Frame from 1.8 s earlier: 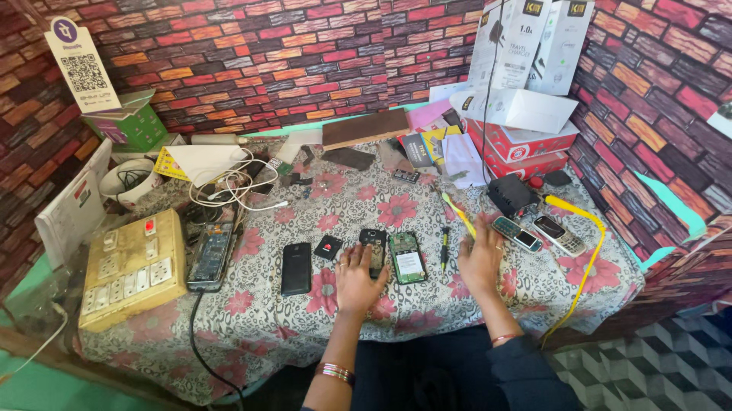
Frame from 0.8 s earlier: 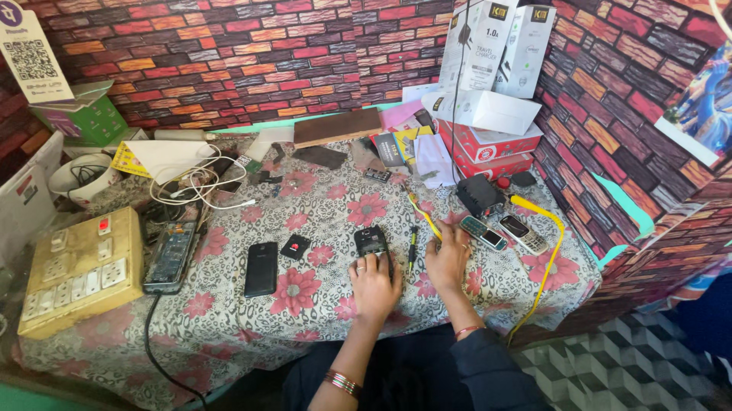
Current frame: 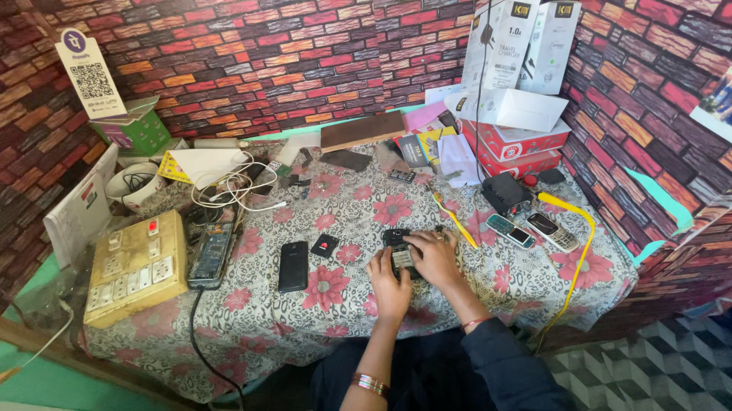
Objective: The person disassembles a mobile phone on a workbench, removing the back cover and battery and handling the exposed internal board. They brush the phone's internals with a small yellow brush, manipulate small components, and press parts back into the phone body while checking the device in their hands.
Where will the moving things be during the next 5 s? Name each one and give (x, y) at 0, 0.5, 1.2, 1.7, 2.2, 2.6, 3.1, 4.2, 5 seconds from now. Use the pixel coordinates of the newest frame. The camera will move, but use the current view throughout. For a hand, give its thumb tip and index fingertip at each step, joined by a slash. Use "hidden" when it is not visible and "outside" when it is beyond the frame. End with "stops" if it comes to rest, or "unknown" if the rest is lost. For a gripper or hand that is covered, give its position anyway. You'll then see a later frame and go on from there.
black phone inner frame: (399, 245) (400, 253) (396, 250) (398, 253) (398, 258) (401, 267) (399, 267) (391, 256) (387, 268)
opened smartphone body with green board: (401, 253) (401, 256) (399, 257) (400, 256) (400, 262) (401, 270) (401, 270) (391, 264) (386, 274)
left hand: (406, 259)/(389, 234) (405, 275)/(396, 251) (403, 273)/(399, 256) (415, 274)/(409, 264) (428, 283)/(421, 269) (402, 274)/(400, 259) (404, 272)/(393, 247) (406, 278)/(389, 246) (403, 270)/(384, 247)
right hand: (405, 242)/(398, 231) (400, 243)/(394, 234) (390, 249)/(387, 233) (402, 237)/(383, 231) (405, 249)/(380, 233) (421, 248)/(410, 228) (402, 281)/(395, 263) (391, 260)/(391, 243) (372, 252)/(368, 245)

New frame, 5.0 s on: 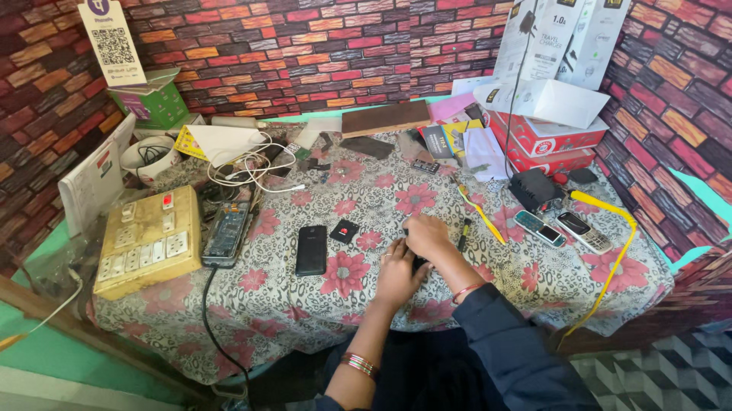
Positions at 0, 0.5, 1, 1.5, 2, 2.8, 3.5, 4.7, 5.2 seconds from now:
opened smartphone body with green board: (417, 260) (420, 253) (422, 246) stops
small green and black screwdriver: (463, 236) (463, 236) (463, 236) (463, 236) (463, 236) (463, 236) (463, 236) (463, 236) (488, 244)
left hand: (441, 256)/(420, 230) (437, 264)/(434, 251) (437, 272)/(440, 255) (433, 270)/(427, 248) (438, 261)/(426, 249) (438, 259)/(426, 247) (438, 258)/(426, 246) (437, 260)/(426, 248) (436, 264)/(426, 252)
right hand: (404, 235)/(399, 228) (409, 233)/(401, 224) (356, 226)/(349, 221) (352, 222)/(358, 218) (417, 213)/(416, 212) (421, 210)/(415, 210) (417, 214)/(415, 213) (458, 208)/(459, 197) (472, 240)/(492, 212)

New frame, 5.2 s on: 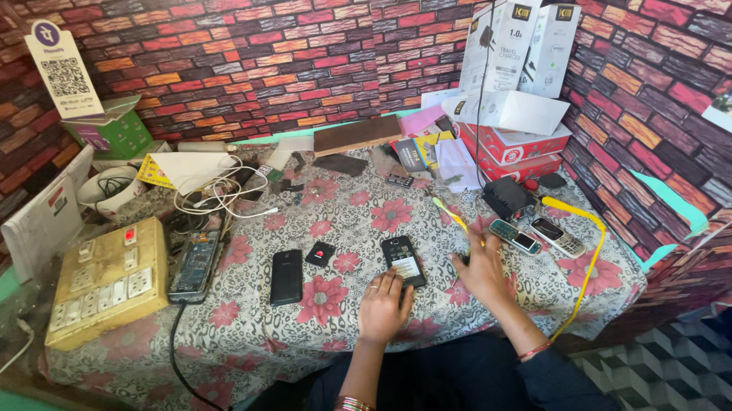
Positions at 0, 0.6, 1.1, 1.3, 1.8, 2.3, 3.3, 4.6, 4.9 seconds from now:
opened smartphone body with green board: (404, 264) (400, 278) stops
small green and black screwdriver: (464, 260) (425, 220) (421, 216) (425, 201) (418, 199) (416, 202) (410, 200) stops
left hand: (414, 283)/(402, 272) (392, 319)/(389, 284) (393, 322)/(389, 280) (397, 322)/(391, 276) stops
right hand: (450, 254)/(468, 223) (425, 231)/(432, 205) (421, 239)/(436, 210) (420, 229)/(443, 204) (415, 228)/(431, 205) (414, 230)/(429, 207) (411, 230)/(421, 216) stops

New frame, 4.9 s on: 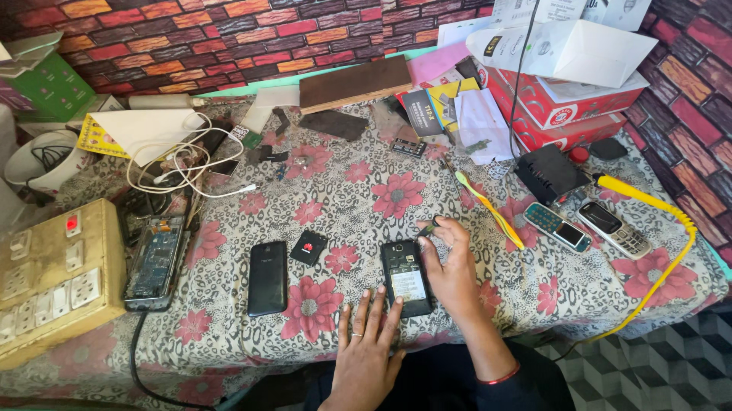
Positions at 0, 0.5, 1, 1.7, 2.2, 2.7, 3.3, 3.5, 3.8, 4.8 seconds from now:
small green and black screwdriver: (427, 231) (430, 230) (426, 218) (414, 223) (402, 247) (394, 244) (389, 256) (401, 255) (428, 268) (458, 278)
left hand: (403, 353)/(397, 298) (405, 352)/(400, 298) (404, 353)/(400, 298) (401, 376)/(397, 320) (401, 395)/(396, 337) (397, 388)/(393, 331) (396, 395)/(393, 338) (396, 395)/(393, 339) (396, 402)/(394, 345) (405, 400)/(399, 347)
right hand: (422, 242)/(441, 221) (424, 243)/(445, 222) (420, 233)/(437, 206) (399, 243)/(409, 204) (392, 267)/(390, 226) (381, 260)/(380, 221) (374, 271)/(371, 237) (377, 272)/(388, 235) (394, 276)/(425, 241) (513, 283)/(511, 276)

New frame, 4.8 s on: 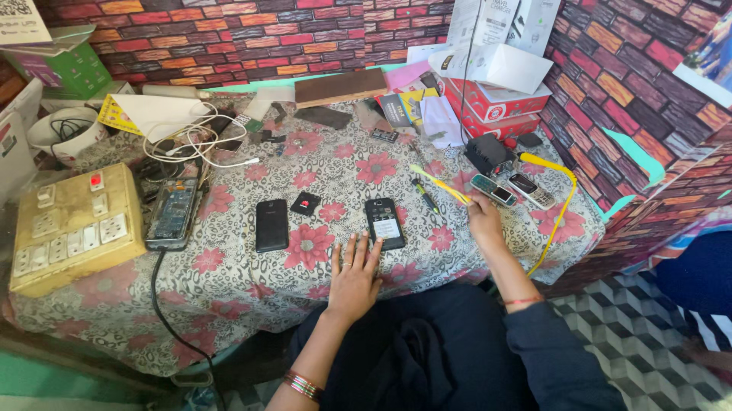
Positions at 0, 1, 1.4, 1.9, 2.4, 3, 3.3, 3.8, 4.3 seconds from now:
yellow toothbrush: (444, 186) (416, 268) (412, 273) (398, 236) (395, 222) (414, 228) (420, 230) (400, 243) (417, 240)
left hand: (387, 275)/(383, 227) (386, 291)/(387, 247) stops
right hand: (463, 190)/(462, 188) (446, 290)/(437, 289) (429, 306)/(421, 305) (421, 256)/(416, 246) (411, 240)/(408, 232) (426, 251)/(422, 241) (431, 255)/(426, 246) (424, 263)/(417, 249) (438, 263)/(433, 250)

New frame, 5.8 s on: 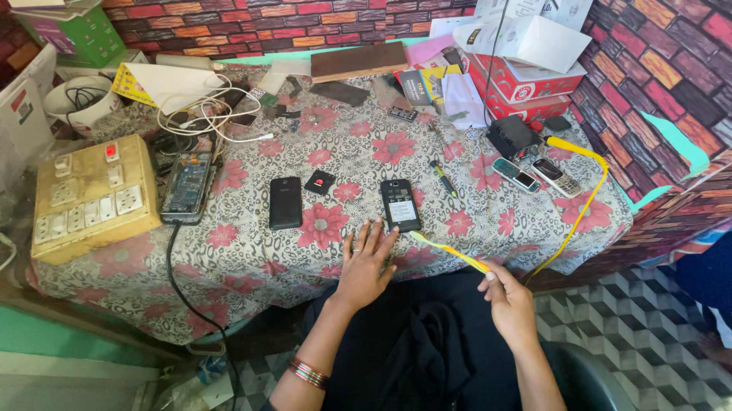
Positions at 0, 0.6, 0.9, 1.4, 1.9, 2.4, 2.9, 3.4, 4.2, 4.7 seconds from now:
yellow toothbrush: (453, 252) (454, 245) (428, 228) (428, 188) (420, 201) (432, 192) (427, 207) (440, 199) (442, 233) (495, 193)
right hand: (488, 273)/(481, 261) (491, 259)/(483, 248) (465, 235)/(454, 226) (452, 194)/(444, 185) (452, 208)/(443, 198) (452, 204)/(445, 193) (461, 219)/(452, 206) (466, 215)/(458, 203) (476, 253)/(467, 243) (484, 216)/(511, 200)

